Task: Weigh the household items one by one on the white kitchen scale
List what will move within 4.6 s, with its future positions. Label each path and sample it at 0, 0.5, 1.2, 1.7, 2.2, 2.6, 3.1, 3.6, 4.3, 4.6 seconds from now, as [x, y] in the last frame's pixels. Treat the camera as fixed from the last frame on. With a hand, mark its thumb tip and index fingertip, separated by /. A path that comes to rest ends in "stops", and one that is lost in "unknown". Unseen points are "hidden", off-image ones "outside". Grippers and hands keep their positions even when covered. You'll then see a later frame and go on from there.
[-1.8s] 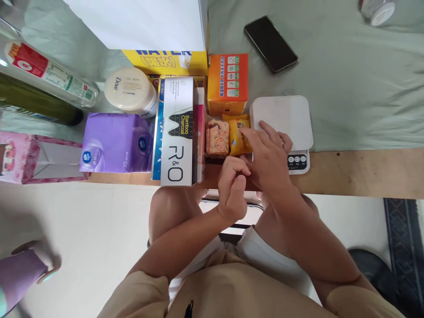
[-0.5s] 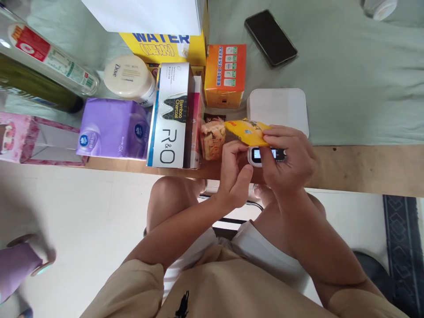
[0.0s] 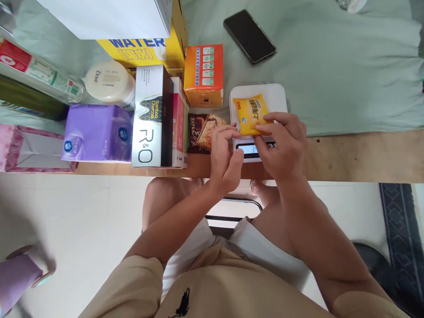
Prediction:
yellow snack packet: [252, 115] [247, 114] [247, 114] [255, 114] [285, 121] [303, 126] [297, 132] [297, 150] stops
pastry in clear wrapper: [211, 131] [211, 131] [211, 131] [211, 131] [211, 131] [211, 131] [211, 131] [216, 126] [215, 123] [231, 116]
left hand: [240, 151]/[241, 139] [238, 145]/[241, 127] [254, 169]/[253, 125] [260, 167]/[260, 125] [260, 175]/[263, 126] [257, 172]/[262, 127] [255, 161]/[253, 124] [234, 145]/[224, 115] [226, 135]/[213, 113] [237, 136]/[227, 116]
right hand: [258, 132]/[254, 129] [263, 141]/[263, 130] [264, 136]/[263, 123] [258, 138]/[256, 125] unknown

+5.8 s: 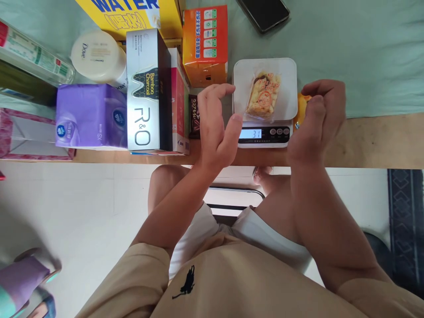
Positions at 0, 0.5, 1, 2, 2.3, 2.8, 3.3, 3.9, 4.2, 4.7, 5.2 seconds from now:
pastry in clear wrapper: [263, 95] [263, 95] [281, 97] [319, 102] stops
brown cocoa biscuit packet: [195, 117] [195, 117] [195, 117] [195, 117] [198, 109] [207, 107] [213, 100] [256, 87] [271, 99] [266, 103] [264, 98]
left hand: [237, 121]/[241, 93] [237, 116]/[252, 101] [264, 144]/[275, 119] [245, 120]/[244, 110] [231, 124]/[234, 103] [219, 128]/[225, 108] [225, 116]/[224, 92] [264, 108]/[254, 90] [240, 119]/[246, 87] [238, 115]/[246, 94] [236, 115]/[244, 98]
right hand: [315, 102]/[300, 95] [311, 101]/[294, 93] [277, 113]/[282, 91] [334, 109]/[337, 103] [369, 114]/[363, 105] [339, 124]/[329, 116] [322, 112]/[330, 92] [266, 127]/[253, 103] [289, 127]/[277, 98] [290, 126]/[267, 129] [294, 122]/[266, 132]

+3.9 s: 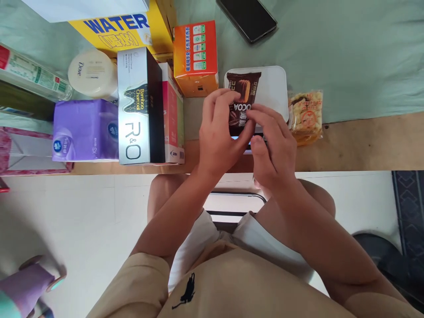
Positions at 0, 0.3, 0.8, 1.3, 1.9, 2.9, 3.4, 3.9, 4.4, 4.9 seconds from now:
brown cocoa biscuit packet: [242, 100] [255, 113] [252, 115] [250, 110] [250, 110] [256, 98] [253, 100] [247, 102] [250, 108] [291, 87]
left hand: [253, 118]/[243, 100] [229, 131]/[233, 100] [226, 127]/[233, 106] [223, 128]/[232, 110] [220, 127]/[233, 108] [251, 132]/[253, 120] [253, 133]/[248, 136] [252, 132]/[262, 112] [244, 136]/[253, 134] [237, 133]/[241, 114]
right hand: [256, 137]/[242, 114] [278, 137]/[264, 109] [279, 135]/[258, 138] [284, 131]/[259, 140] [277, 126]/[268, 124] [277, 127]/[262, 124] [274, 129]/[263, 124] [273, 131]/[263, 126] [258, 136]/[255, 129] [294, 133]/[295, 132]

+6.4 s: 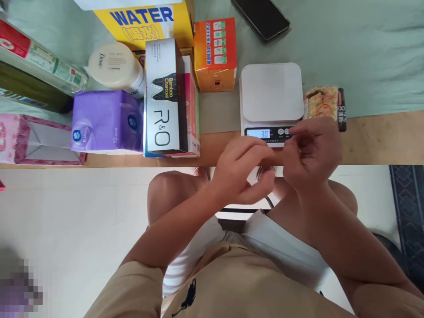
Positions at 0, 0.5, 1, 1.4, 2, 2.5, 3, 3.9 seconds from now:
R&O bamboo charcoal toothpaste box: [164, 95] [164, 95] [164, 95] [160, 98] [264, 51] [285, 76] [272, 66] [273, 61]
left hand: [270, 170]/[270, 161] [283, 188]/[261, 188] [190, 217]/[202, 190] [130, 133]/[133, 95] [238, 174]/[233, 49] [279, 121]/[280, 75] [223, 126]/[241, 87] [218, 120]/[238, 94]
right hand: [289, 140]/[285, 136] [264, 139]/[260, 143] [236, 164]/[225, 164] [181, 155]/[169, 110] [246, 179]/[281, 102] [276, 130]/[295, 86] [283, 138]/[306, 93] [267, 129]/[278, 97]

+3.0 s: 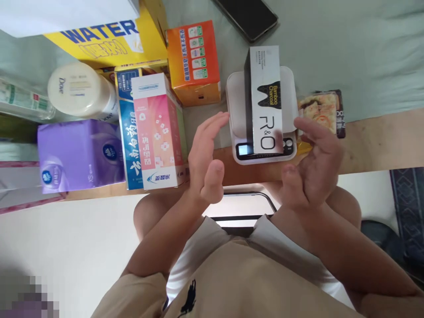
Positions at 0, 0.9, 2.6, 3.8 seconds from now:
R&O bamboo charcoal toothpaste box: [266, 101] [266, 91] [272, 83] outside
left hand: [213, 171]/[230, 120] [207, 161]/[227, 125] [243, 169]/[240, 121] unknown
right hand: [282, 168]/[307, 123] [264, 161]/[275, 131] [277, 173]/[286, 157] [400, 129]/[405, 117]

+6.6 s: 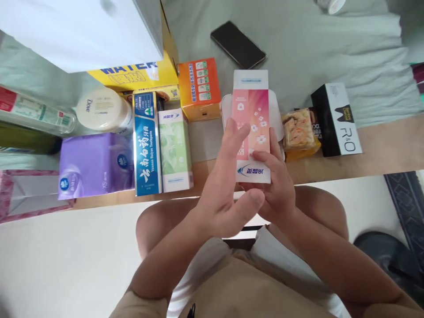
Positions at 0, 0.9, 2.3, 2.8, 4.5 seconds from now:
pink floral toothpaste box: [252, 126] [259, 113] [254, 123] [254, 123] [371, 105]
left hand: [266, 196]/[255, 122] [234, 154]/[224, 133] [228, 165]/[234, 146] [233, 164]/[238, 148] unknown
right hand: [241, 179]/[251, 151] [254, 165]/[262, 137] [269, 171]/[278, 144] [282, 170]/[294, 144] [358, 151]/[394, 118]

